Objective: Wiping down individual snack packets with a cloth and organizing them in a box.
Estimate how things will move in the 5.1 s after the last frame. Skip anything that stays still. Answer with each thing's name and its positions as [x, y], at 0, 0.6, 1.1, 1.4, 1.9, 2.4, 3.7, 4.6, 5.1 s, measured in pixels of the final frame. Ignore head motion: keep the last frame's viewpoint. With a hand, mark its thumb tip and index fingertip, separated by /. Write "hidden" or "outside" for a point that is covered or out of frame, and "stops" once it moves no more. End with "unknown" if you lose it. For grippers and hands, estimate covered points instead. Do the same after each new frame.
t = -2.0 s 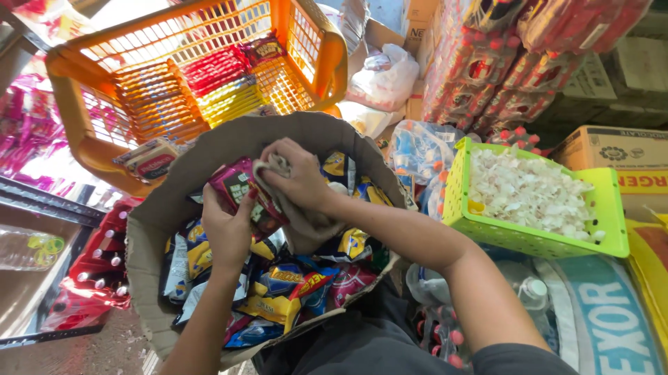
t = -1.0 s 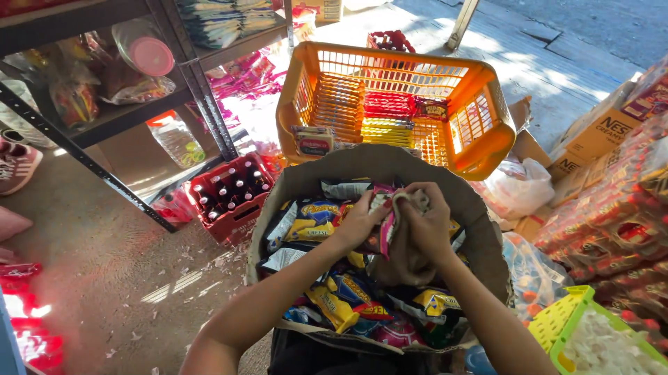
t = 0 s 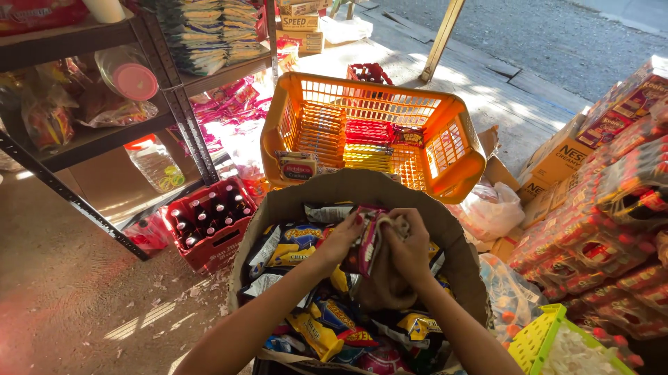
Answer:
beige cloth: [386, 276] [378, 278] [376, 277] [367, 290] [376, 285] [389, 273] [381, 276] [388, 275] [394, 272]
magenta Fudgee Barr packet: [365, 242] [361, 247] [360, 242] [359, 227] [357, 223] [370, 240] [373, 225] [378, 226] [381, 226]
left hand: [362, 219]/[372, 213] [362, 219]/[377, 221] [362, 222]/[374, 222] [351, 215]/[366, 211] [350, 208]/[365, 211] [374, 219]/[386, 220] [379, 240]/[378, 215] [377, 245]/[383, 209] [382, 243]/[389, 204]
right hand: [382, 228]/[388, 220] [376, 233]/[383, 223] [376, 230]/[383, 220] [354, 260]/[358, 248] [366, 250]/[371, 236] [394, 221]/[400, 213] [383, 230]/[388, 217] [392, 230]/[395, 218] [400, 227]/[404, 216]

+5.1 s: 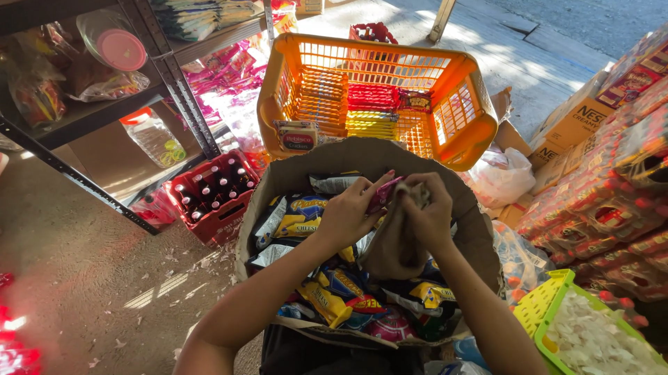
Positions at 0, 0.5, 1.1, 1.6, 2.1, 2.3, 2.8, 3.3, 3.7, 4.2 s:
beige cloth: [397, 242] [390, 260] [385, 262] [380, 261] [376, 252] [389, 246] [397, 243] [388, 248] stops
magenta Fudgee Barr packet: [383, 195] [370, 190] [376, 192] [352, 180] [353, 172] [352, 172] [346, 170] [362, 188] [366, 192] [392, 182]
left hand: [384, 213]/[391, 172] [363, 176]/[363, 161] [374, 191]/[369, 167] [357, 177]/[339, 157] [367, 185]/[350, 166] [366, 185]/[348, 167] [354, 173]/[343, 160] [363, 180]/[364, 181] [359, 176]/[374, 188] [360, 179]/[374, 181]
right hand: [403, 195]/[408, 184] [382, 222]/[384, 212] [380, 228]/[379, 214] [373, 229]/[372, 212] [372, 223]/[370, 206] [385, 199]/[390, 190] [410, 201]/[406, 192] [377, 211]/[377, 201] [380, 210]/[383, 207] [424, 184]/[428, 190]

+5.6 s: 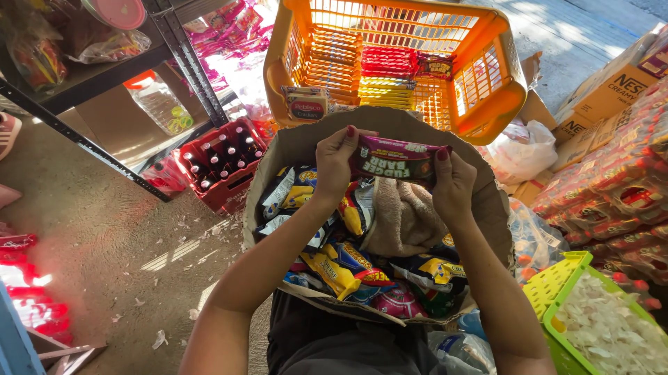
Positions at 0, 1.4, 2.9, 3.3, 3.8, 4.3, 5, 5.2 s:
magenta Fudgee Barr packet: [397, 160] [403, 161] [393, 173] [385, 156] [371, 148] [394, 149] [391, 166] [386, 163]
left hand: [354, 128]/[377, 135] [369, 142]/[369, 148] [395, 183]/[394, 168] [385, 165]/[383, 159] [353, 133]/[359, 130] [359, 131]/[367, 129] [358, 135]/[371, 137] [353, 134]/[366, 137]
right hand: [443, 151]/[424, 159] [455, 141]/[444, 157] [431, 149]/[427, 149] [437, 141]/[424, 138] [399, 167]/[392, 173] [434, 139]/[426, 149] [427, 142]/[423, 158] [423, 144]/[420, 157]

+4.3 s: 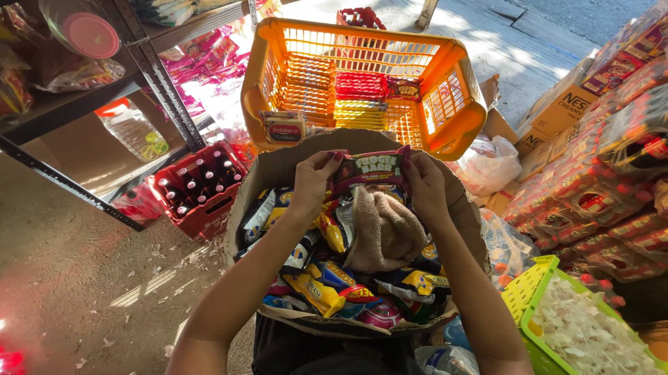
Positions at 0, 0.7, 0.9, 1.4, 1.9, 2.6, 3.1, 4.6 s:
magenta Fudgee Barr packet: [373, 170] [371, 186] [366, 183] [372, 178] [396, 162] [408, 98] stops
left hand: [339, 155]/[347, 153] [339, 158]/[351, 160] [334, 158]/[346, 160] [360, 181]/[357, 164] [373, 177]/[374, 154] [310, 188]/[310, 160] [312, 201]/[309, 168] [401, 98]/[406, 85]
right hand: [408, 160]/[402, 169] [403, 162]/[400, 177] [399, 164]/[397, 177] [403, 164]/[403, 161] [413, 169]/[411, 154] [422, 102]/[425, 95] [415, 107]/[412, 97] [412, 105]/[414, 83]

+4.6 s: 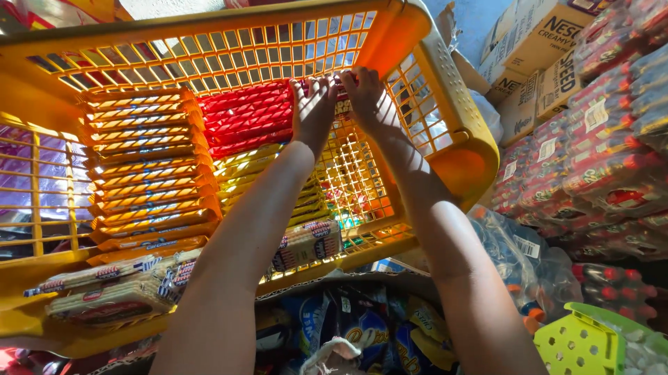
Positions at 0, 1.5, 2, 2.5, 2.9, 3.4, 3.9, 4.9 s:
beige cloth: [332, 358] [332, 358] [332, 358] [332, 358] [324, 363] [346, 362] outside outside
magenta Fudgee Barr packet: [336, 96] [309, 98] stops
open cardboard box: [355, 331] [355, 331] [355, 331] [355, 331] [355, 331] [355, 331] [355, 331] [374, 352]
blue and yellow Piattos cheese bag: [205, 348] [205, 348] [205, 348] [205, 348] hidden hidden hidden outside
left hand: [326, 101]/[328, 78] outside outside unknown
right hand: [345, 104]/[339, 74] outside unknown

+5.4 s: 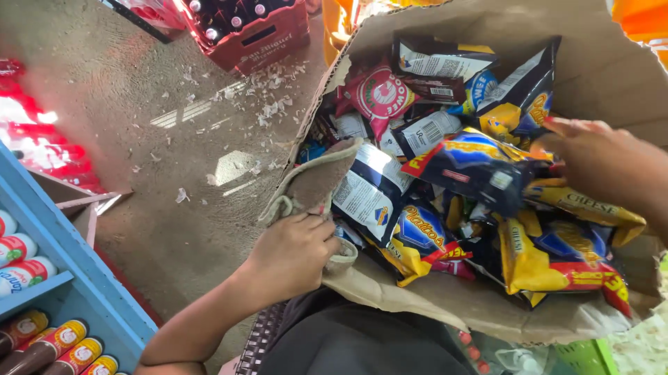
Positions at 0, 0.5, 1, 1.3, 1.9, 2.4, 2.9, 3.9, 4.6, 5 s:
beige cloth: [313, 193] [297, 192] [304, 191] [310, 197] [388, 203] [450, 142] [439, 150] [553, 105] [501, 154] [464, 175]
brown Fudgee Barr packet: hidden hidden hidden hidden [534, 19] [540, 94] [525, 91] [526, 38] [525, 35] [496, 36]
open cardboard box: [480, 172] [473, 166] [473, 167] [494, 173] [507, 205] stops
blue and yellow Piattos cheese bag: [482, 170] [615, 168] stops
left hand: [319, 256]/[321, 253] [309, 254]/[323, 237] [322, 255]/[338, 238] [325, 262]/[348, 241] [371, 192]/[405, 152] [539, 124]/[513, 97] [518, 128]/[509, 100] [538, 47]/[523, 16] [499, 12]/[529, 39] outside/[515, 13]
right hand: [556, 165]/[536, 147] [336, 186]/[322, 169] [351, 163]/[351, 165] [356, 158]/[355, 150] [658, 54]/[637, 57] [576, 92]/[578, 76] [554, 64]/[550, 53] [570, 85]/outside [506, 110]/[538, 83] [463, 129]/[480, 112]

